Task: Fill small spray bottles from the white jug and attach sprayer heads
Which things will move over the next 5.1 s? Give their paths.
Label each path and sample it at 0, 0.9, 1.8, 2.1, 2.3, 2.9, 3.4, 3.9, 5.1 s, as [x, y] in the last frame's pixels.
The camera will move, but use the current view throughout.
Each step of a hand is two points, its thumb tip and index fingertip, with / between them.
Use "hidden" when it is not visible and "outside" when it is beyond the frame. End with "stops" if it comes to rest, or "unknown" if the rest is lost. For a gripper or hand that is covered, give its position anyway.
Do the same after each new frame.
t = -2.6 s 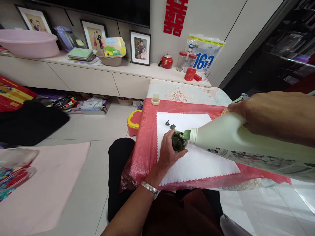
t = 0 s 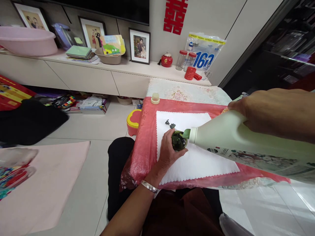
white detergent jug: [249, 143] [248, 143] [247, 147] [245, 140] [248, 112] [212, 104] [205, 109] [212, 107] [212, 107]
dark pump head with tube: [170, 124] [170, 124] [170, 124] [170, 124] [170, 124] [170, 124] [170, 124] [170, 124] [235, 123]
left hand: [188, 149]/[174, 130] [188, 150]/[174, 130] [187, 149]/[174, 129] [186, 148]/[174, 130] [185, 148]/[173, 129] [180, 148]/[173, 130] [181, 148]/[171, 130] [183, 147]/[171, 130] [184, 149]/[168, 131]
right hand: [236, 111]/[239, 108] [253, 125]/[239, 124] [244, 128]/[241, 124] [256, 119]/[257, 113] [278, 97]/[273, 96] [224, 108]/[225, 107] [216, 113]/[217, 112] [175, 128]/[176, 124] [230, 126]/[226, 120]

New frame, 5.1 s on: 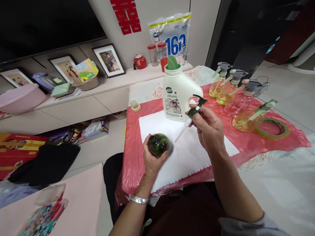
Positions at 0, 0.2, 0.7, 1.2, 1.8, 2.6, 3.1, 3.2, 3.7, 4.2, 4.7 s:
dark green bottle: [158, 145] [162, 146] [165, 147] [163, 149] [161, 149] [163, 150] stops
dark pump head with tube: [195, 109] [197, 107] [176, 109] [157, 134] [161, 134] [160, 136] stops
left hand: [167, 150]/[150, 136] [170, 152]/[153, 135] [174, 154]/[159, 135] [173, 152]/[160, 136] [169, 154]/[158, 135] [166, 142]/[160, 137] [163, 143]/[161, 137] [162, 143]/[160, 137] [165, 142]/[160, 137] [167, 142]/[158, 137] [164, 142]/[161, 137]
right hand: [193, 114]/[191, 107] [194, 114]/[192, 105] [173, 118]/[170, 108] [159, 141]/[158, 142] [162, 143]/[159, 138] [165, 146]/[160, 137] [169, 143]/[161, 135] [168, 143]/[162, 136] [167, 144]/[160, 136] [167, 145]/[163, 132] [167, 144]/[162, 132]

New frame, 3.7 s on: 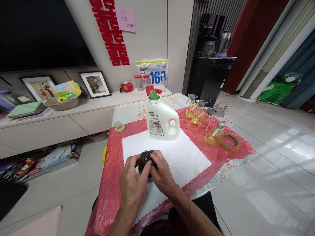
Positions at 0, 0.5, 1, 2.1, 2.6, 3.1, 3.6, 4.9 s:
right hand: [149, 163]/[143, 156] [150, 164]/[146, 151] [150, 163]/[145, 151] [148, 163]/[147, 150] [150, 164]/[148, 148] [148, 164]/[148, 148] [148, 163]/[149, 149] [149, 164]/[148, 156]

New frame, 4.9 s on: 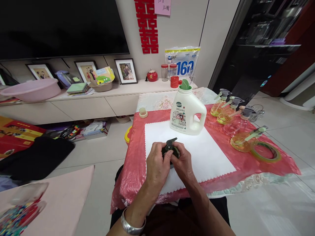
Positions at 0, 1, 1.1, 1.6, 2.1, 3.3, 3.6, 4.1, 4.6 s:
dark green bottle: [171, 155] [174, 154] [181, 151] [216, 138] stops
dark pump head with tube: [170, 144] [180, 141] [189, 138] [229, 126] [231, 127] [228, 126] [228, 127] [232, 127] [232, 127]
left hand: [168, 150]/[168, 147] [161, 161]/[160, 152] stops
right hand: [170, 152]/[170, 145] [167, 164]/[179, 141] [174, 159]/[187, 139] [208, 140]/[226, 129] [213, 141]/[225, 127] [210, 142]/[223, 129] [210, 144]/[220, 130] [210, 139]/[228, 129] [212, 141]/[230, 129]

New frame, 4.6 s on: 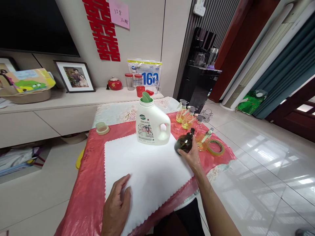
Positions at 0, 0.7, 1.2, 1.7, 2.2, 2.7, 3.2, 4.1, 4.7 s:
dark green bottle: [183, 144] [184, 138] [185, 140] stops
left hand: [128, 187]/[128, 176] [127, 187]/[128, 176] [127, 187]/[128, 176] [128, 187]/[129, 176] [128, 186]/[128, 174] [119, 202]/[116, 173] [119, 205]/[118, 175] [119, 205]/[115, 179] [122, 189]/[117, 169]
right hand: [179, 148]/[191, 133] [180, 140]/[192, 131] [183, 145]/[195, 136] [163, 164]/[165, 153] [141, 185]/[145, 167] [150, 187]/[151, 162] [152, 186]/[151, 164] [152, 187]/[150, 164] [154, 171]/[157, 152]

